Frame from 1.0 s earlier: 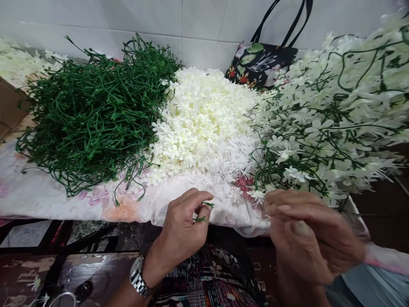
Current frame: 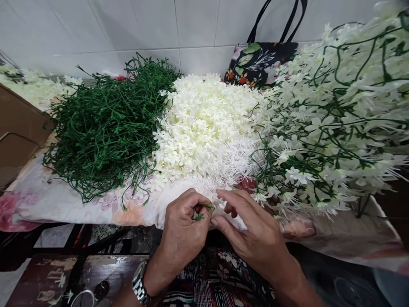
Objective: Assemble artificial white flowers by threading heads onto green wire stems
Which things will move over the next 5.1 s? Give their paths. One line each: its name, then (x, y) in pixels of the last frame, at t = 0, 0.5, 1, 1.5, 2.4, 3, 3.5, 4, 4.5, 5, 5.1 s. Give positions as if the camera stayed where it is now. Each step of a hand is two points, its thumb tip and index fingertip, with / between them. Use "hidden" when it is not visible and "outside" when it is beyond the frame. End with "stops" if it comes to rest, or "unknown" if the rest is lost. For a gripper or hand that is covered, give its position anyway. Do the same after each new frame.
green wire stem: (202, 215) (192, 239) (175, 238) (182, 237) (188, 233) (185, 229) (174, 225) (174, 228) (178, 233) stops
white flower head: (222, 205) (206, 218) (197, 234) (197, 226) (198, 220) (197, 218) (188, 216) (188, 217) (190, 221) (188, 217) (188, 216)
left hand: (203, 207)/(212, 214) (195, 223)/(207, 223) (188, 226)/(196, 230) (188, 223)/(199, 230) (188, 220)/(193, 236) (188, 217)/(196, 227) (185, 215)/(190, 223) (184, 217)/(191, 225) (182, 222)/(190, 234) (182, 218)/(185, 234) (182, 218)/(185, 233)
right hand: (220, 215)/(215, 194) (214, 215)/(208, 217) (205, 233)/(200, 237) (203, 221)/(201, 230) (200, 216)/(200, 223) (200, 214)/(197, 217) (194, 217)/(192, 222) (196, 217)/(188, 220) (196, 218)/(192, 226) (194, 213)/(189, 220) (194, 212)/(190, 220)

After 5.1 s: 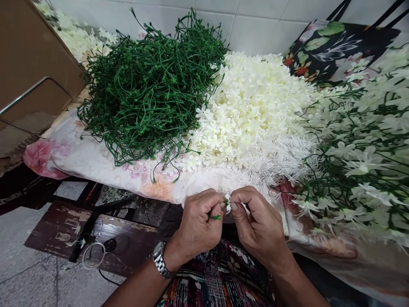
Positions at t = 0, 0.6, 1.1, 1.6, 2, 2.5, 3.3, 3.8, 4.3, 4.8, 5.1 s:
green wire stem: (216, 216) (216, 211) (211, 213) (213, 213) (215, 212) (216, 210) (203, 207) (206, 208) (207, 207) (217, 208) (234, 212)
white flower head: (228, 203) (222, 198) (227, 204) (229, 205) (225, 201) (224, 200) (228, 204) (224, 201) (228, 203) (242, 245) (231, 254)
left hand: (219, 203)/(222, 219) (215, 201)/(215, 216) (217, 203)/(226, 213) (219, 203)/(228, 211) (216, 204)/(220, 217) (214, 203)/(219, 216) (220, 199)/(225, 210) (219, 199)/(224, 211) (221, 201)/(231, 189) (227, 194)/(235, 187) (232, 202)/(242, 185)
right hand: (236, 201)/(232, 208) (231, 196)/(226, 203) (234, 201)/(231, 204) (236, 202)/(233, 207) (233, 199)/(228, 204) (233, 199)/(226, 205) (240, 209)/(238, 203) (233, 201)/(228, 206) (262, 207)/(258, 199) (252, 243)/(239, 235) (252, 221)/(245, 212)

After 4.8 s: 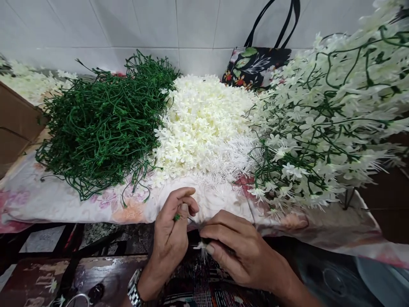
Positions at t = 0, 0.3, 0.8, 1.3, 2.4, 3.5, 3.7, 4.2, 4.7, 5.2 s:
green wire stem: (178, 218) (193, 218) (189, 207) (161, 190) (163, 208) (163, 219) (155, 215) (157, 212) (159, 210) (167, 194)
white flower head: (203, 247) (196, 258) (185, 257) (175, 222) (167, 251) (175, 257) (167, 256) (174, 243) (169, 247) (181, 224)
white flower head: hidden hidden hidden hidden (182, 202) (176, 198) (175, 200) (175, 194) (176, 195) (172, 181)
left hand: (187, 203)/(194, 195) (196, 208)/(200, 191) (185, 205)/(191, 214) (166, 189)/(171, 187) (177, 200)/(179, 209) (171, 204)/(175, 208) (168, 200)/(170, 206) (159, 199)/(164, 202) (167, 198)/(172, 193) (165, 188)/(171, 180)
right hand: (211, 243)/(201, 238) (206, 222)/(198, 216) (200, 204)/(194, 205) (183, 173)/(181, 182) (187, 198)/(185, 204) (184, 198)/(182, 206) (186, 199)/(182, 207) (183, 193)/(181, 195) (185, 195)/(180, 201) (202, 184)/(197, 187)

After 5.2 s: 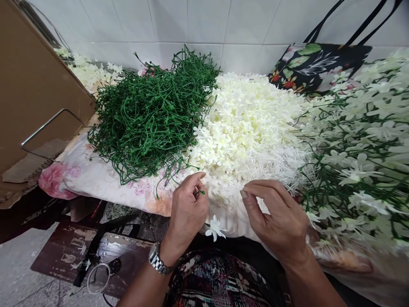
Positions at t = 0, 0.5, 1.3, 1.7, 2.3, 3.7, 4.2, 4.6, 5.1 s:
green wire stem: (201, 194) (207, 215) (201, 210) (202, 214) (209, 219) (205, 227) (209, 226) (207, 225) (211, 225)
white flower head: (215, 228) (208, 269) (208, 263) (209, 267) (220, 274) (213, 284) (216, 289) (207, 286) (220, 283)
white flower head: (208, 182) (228, 212) (222, 203) (225, 209) (232, 210) (235, 216) (238, 220) (236, 218) (240, 219)
white plastic stamen: hidden hidden hidden (259, 224) (239, 209) (242, 215) (243, 219) hidden hidden
left hand: (200, 188)/(206, 180) (231, 209)/(229, 219) (219, 202)/(219, 203) (224, 204)/(222, 208) (230, 206)/(230, 215) (228, 209)/(232, 208) (236, 214)/(234, 220) (237, 215)/(230, 219) (234, 214)/(233, 221)
right hand: (246, 191)/(242, 195) (239, 227)/(229, 223) (261, 208)/(256, 215) (260, 220)/(256, 218) (244, 210)/(240, 211) (245, 217)/(242, 218) (244, 221)/(241, 220) (240, 219)/(238, 221) (239, 220)/(237, 215)

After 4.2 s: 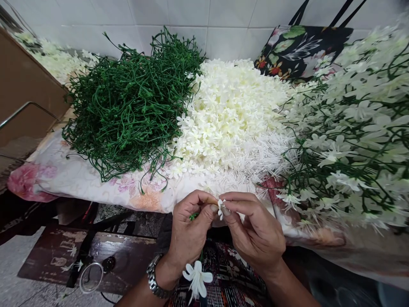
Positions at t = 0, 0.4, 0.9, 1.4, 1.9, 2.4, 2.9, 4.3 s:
green wire stem: (193, 217) (190, 216) (194, 216) (212, 207) (222, 207) (219, 207) (217, 203) (216, 202)
white flower head: (197, 278) (189, 276) (202, 272) (222, 254) (218, 268) (221, 255) (229, 244) (220, 255)
white flower head: (221, 209) (219, 207) (223, 208) (233, 209) (233, 210) (227, 208) (224, 205) (221, 203)
left hand: (219, 203)/(218, 209) (219, 204)/(214, 209) (218, 204)/(217, 210) (214, 207)/(227, 210) (220, 204)/(223, 211) (214, 204)/(219, 210) (212, 202)/(218, 212) (212, 202)/(215, 210)
right hand: (227, 209)/(223, 208) (223, 207)/(220, 210) (222, 209)/(220, 204) (236, 207)/(236, 211) (235, 207)/(232, 210) (235, 206)/(228, 213) (229, 201)/(226, 209) (228, 201)/(225, 206)

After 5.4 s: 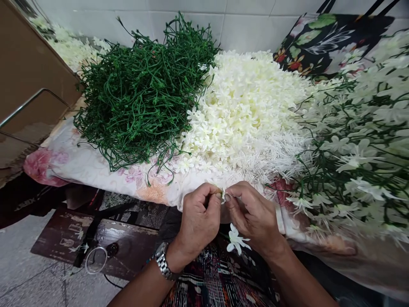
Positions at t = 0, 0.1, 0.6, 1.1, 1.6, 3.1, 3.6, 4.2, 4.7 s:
green wire stem: (219, 195) (220, 194) (221, 196) (227, 193) (228, 190) hidden hidden hidden hidden
white flower head: (236, 240) (227, 248) (223, 251) (235, 246) (231, 244) hidden hidden hidden hidden
white flower head: (224, 196) (225, 196) (228, 197) (234, 194) (235, 191) hidden hidden hidden hidden
white flower head: hidden hidden hidden hidden hidden hidden hidden (211, 185) (198, 182)
left hand: (217, 195)/(220, 205) (219, 196)/(220, 204) (218, 196)/(224, 206) (221, 195)/(231, 202) (224, 190)/(232, 199) unknown
right hand: (231, 195)/(226, 201) (231, 195)/(227, 201) (239, 200)/(234, 200) (245, 194)/(239, 201) (245, 189)/(241, 196) unknown

